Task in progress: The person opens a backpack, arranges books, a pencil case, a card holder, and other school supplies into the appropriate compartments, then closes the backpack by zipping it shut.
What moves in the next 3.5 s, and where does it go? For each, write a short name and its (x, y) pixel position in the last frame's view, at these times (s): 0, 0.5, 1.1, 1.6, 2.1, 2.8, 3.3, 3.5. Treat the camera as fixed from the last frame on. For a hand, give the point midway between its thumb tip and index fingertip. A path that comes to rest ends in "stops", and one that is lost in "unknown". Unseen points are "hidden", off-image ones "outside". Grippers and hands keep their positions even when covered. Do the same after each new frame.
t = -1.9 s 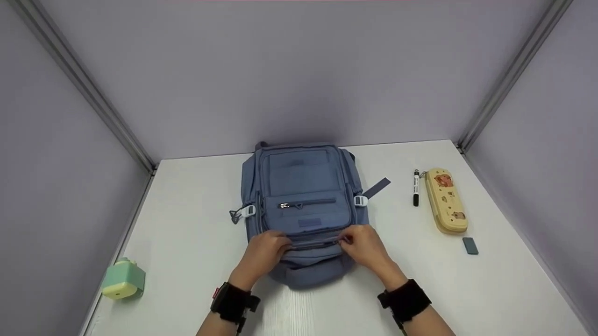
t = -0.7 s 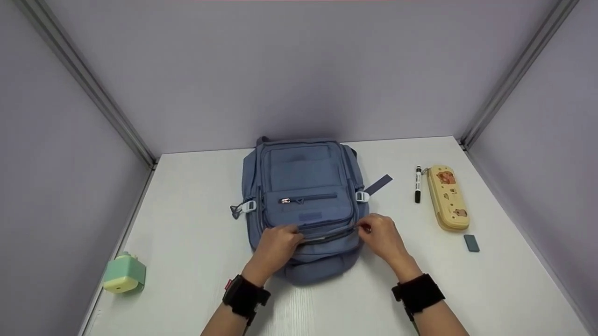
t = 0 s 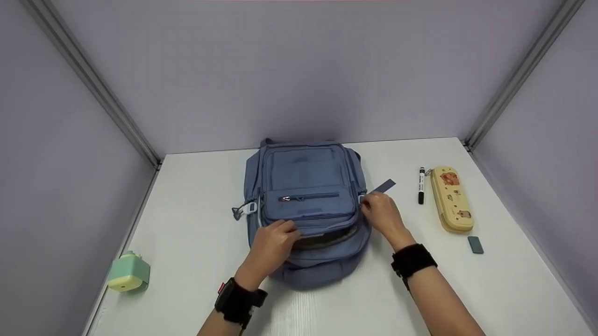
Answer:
left hand: (300, 235) (297, 235) (295, 228) (295, 222) (281, 209) (278, 193) (273, 181) (271, 181)
right hand: (361, 204) (360, 191) (343, 181) (323, 214) (336, 194) (333, 180) (341, 175) (367, 169)

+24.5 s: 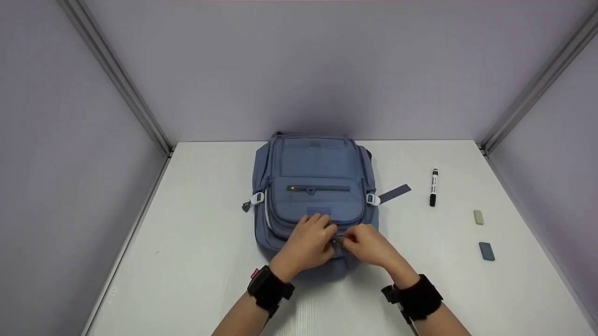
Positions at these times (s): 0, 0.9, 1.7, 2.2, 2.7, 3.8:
left hand: (328, 238) (327, 245) (299, 246) (279, 244) (277, 243) (258, 228)
right hand: (342, 244) (337, 241) (336, 245) (337, 245) (319, 243) (313, 246)

